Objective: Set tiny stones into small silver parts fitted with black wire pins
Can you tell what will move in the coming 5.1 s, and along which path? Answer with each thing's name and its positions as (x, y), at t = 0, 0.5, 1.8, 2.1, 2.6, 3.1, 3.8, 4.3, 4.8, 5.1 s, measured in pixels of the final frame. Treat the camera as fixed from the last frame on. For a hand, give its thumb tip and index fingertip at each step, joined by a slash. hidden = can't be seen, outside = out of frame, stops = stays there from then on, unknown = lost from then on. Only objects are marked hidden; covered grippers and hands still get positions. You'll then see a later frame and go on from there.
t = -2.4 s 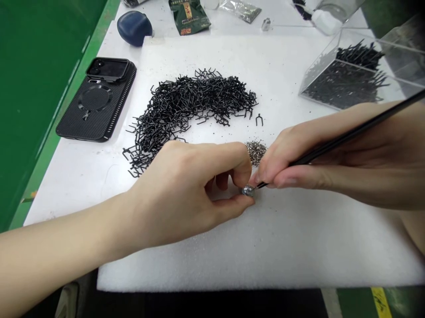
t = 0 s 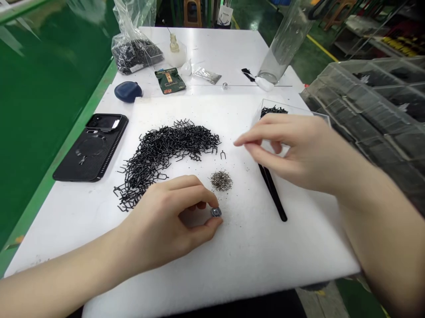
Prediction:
small silver metal block: (216, 212) (216, 215) (204, 172) (207, 176) (205, 175) (206, 177) (207, 185) (207, 184) (207, 180) (203, 175)
black forked wire pin: (222, 155) (220, 152) (223, 167) (221, 173) (222, 173) (222, 175) (225, 185) (225, 184) (225, 180) (237, 165)
left hand: (209, 212)/(215, 216) (209, 216)/(218, 219) (217, 179)/(211, 164) (218, 182)/(210, 170) (225, 185)/(213, 169) (225, 192)/(213, 169) (227, 209)/(210, 178) (227, 206)/(210, 180) (226, 201)/(211, 177) (224, 194)/(212, 159)
right hand: (249, 149)/(232, 153) (223, 150)/(220, 155) (224, 169)/(219, 170) (224, 174)/(227, 172) (223, 174)/(234, 160) (224, 177)/(233, 170) (226, 184)/(242, 184) (226, 185)/(243, 184) (226, 181)/(252, 185) (232, 170)/(270, 167)

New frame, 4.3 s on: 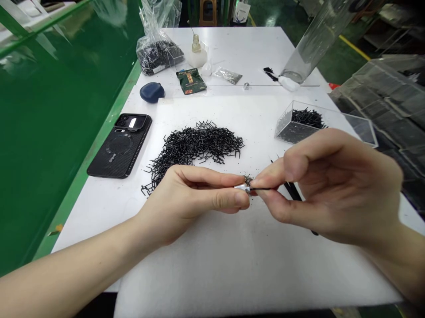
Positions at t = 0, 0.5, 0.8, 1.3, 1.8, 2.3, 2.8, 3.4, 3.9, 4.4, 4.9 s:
black tweezers: (292, 192) (292, 192) (292, 192) (292, 192) (292, 192) (292, 192) (292, 192) (292, 192) (314, 180) (363, 123) (314, 141)
small silver metal block: (242, 188) (243, 184) (239, 179) (245, 200) (252, 226) (252, 226) (252, 226) (252, 222) (246, 220) (246, 219) (242, 218)
black forked wire pin: (260, 189) (260, 185) (275, 170) (278, 158) (271, 165) (272, 167) (316, 125) hidden hidden hidden hidden
left hand: (267, 213)/(245, 183) (264, 207)/(248, 181) (260, 200)/(250, 162) (252, 229)/(256, 240) (254, 238)/(285, 174) (223, 198)/(291, 171) (231, 193)/(278, 150) (235, 219)/(264, 223) (239, 218)/(247, 219) (240, 215)/(246, 220) (237, 215)/(244, 221)
right hand: (257, 189)/(286, 191) (257, 186)/(298, 193) (266, 174)/(322, 175) (268, 164)/(323, 151) (268, 172)/(317, 163) (265, 172)/(320, 171) (293, 129)/(359, 128) (326, 100)/(345, 109) (285, 178)/(284, 169) (267, 166)/(292, 155) (266, 173)/(264, 174)

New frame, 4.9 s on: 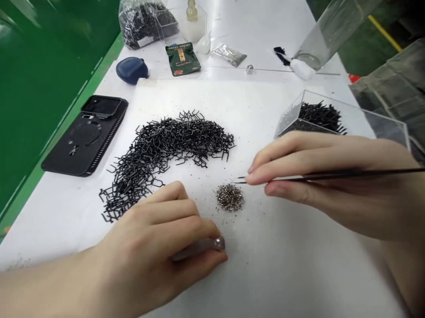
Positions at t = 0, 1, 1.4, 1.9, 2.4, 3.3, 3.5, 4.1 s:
black tweezers: (335, 176) (322, 182) (320, 178) (313, 187) (314, 187) (311, 185) (311, 185) (300, 198)
left hand: (214, 236)/(220, 247) (221, 234)/(219, 246) (223, 234)/(220, 242) (219, 234)/(217, 243) (222, 235)/(218, 242) (222, 235)/(218, 243) (219, 234)/(214, 244) (225, 237)/(217, 241)
right hand: (254, 193)/(251, 196) (239, 206)/(234, 193) (236, 207)/(231, 190) (246, 208)/(242, 205) (246, 209)/(243, 205) (247, 204)/(243, 202) (246, 205)/(243, 203) (241, 227)/(242, 231)

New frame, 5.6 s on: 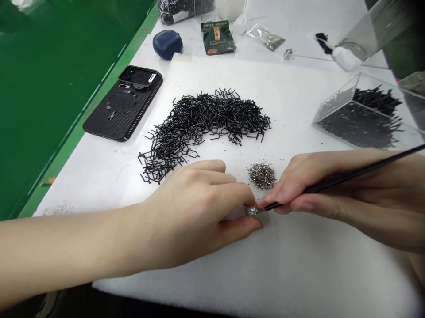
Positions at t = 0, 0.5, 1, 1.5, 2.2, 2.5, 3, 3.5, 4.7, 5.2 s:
black tweezers: (345, 176) (359, 165) (357, 168) (364, 170) (368, 166) (370, 170) (351, 186) (345, 182) (346, 182) (359, 185)
left hand: (253, 209)/(242, 211) (243, 208)/(235, 218) (239, 211)/(256, 210) (244, 206)/(244, 208) (245, 214)/(257, 209) (250, 208)/(243, 212) (247, 210)/(236, 214) stops
right hand: (256, 248)/(236, 189) (279, 197)/(279, 197) (274, 196)/(273, 199) (258, 211)/(246, 178) (280, 210)/(278, 199) (277, 209)/(280, 210) (275, 212)/(277, 215) (276, 213)/(279, 211) (272, 214)/(273, 212) (271, 216)/(276, 217)

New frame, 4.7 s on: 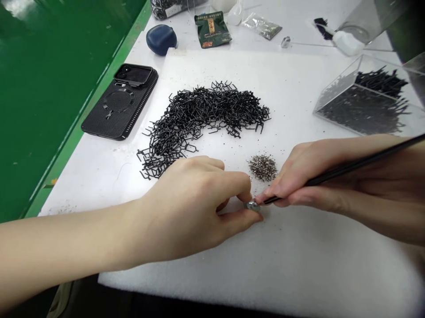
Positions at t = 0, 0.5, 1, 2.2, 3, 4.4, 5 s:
black tweezers: (349, 165) (363, 167) outside (371, 190) stops
small silver metal block: (252, 204) (252, 205) (247, 202) (255, 197) (255, 182) (258, 147) (253, 141)
black forked wire pin: (260, 127) (260, 127) (260, 127) hidden (285, 100) hidden hidden
left hand: (247, 204)/(239, 209) (248, 204)/(239, 209) (237, 200)/(243, 202) (249, 205)/(255, 203) (257, 192)/(266, 186) (286, 175)/(271, 139) (289, 169)/(262, 133)
right hand: (274, 204)/(274, 202) (272, 206)/(277, 206) (363, 145)/(327, 154) (282, 97)/(271, 103) (275, 103)/(275, 83) (291, 109)/(290, 108) (285, 130)/(291, 129)

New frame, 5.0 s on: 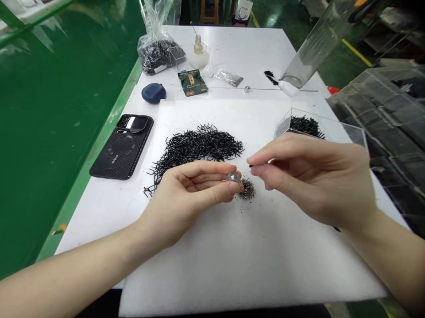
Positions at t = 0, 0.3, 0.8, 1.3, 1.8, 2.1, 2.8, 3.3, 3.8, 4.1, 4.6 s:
black forked wire pin: (253, 165) (250, 169) (246, 176) (246, 178) (246, 179) (247, 179) (250, 185) (250, 182) (250, 180) (262, 160) (260, 157)
left hand: (256, 195)/(238, 172) (261, 187)/(236, 169) (256, 197)/(235, 171) (255, 195)/(237, 172) (254, 195)/(237, 174) (256, 195)/(238, 174) (257, 203)/(238, 181) (259, 199)/(235, 177) (253, 200)/(237, 174) (252, 195)/(239, 169) (255, 250)/(251, 248)
right hand: (252, 167)/(250, 175) (250, 169)/(247, 172) (246, 176)/(255, 166) (243, 178)/(251, 174) (251, 176)/(246, 186) (246, 179)/(243, 187) (248, 186)/(253, 189) (249, 183)/(254, 188) (249, 181)/(254, 184) (252, 167)/(268, 156) (256, 160)/(275, 148)

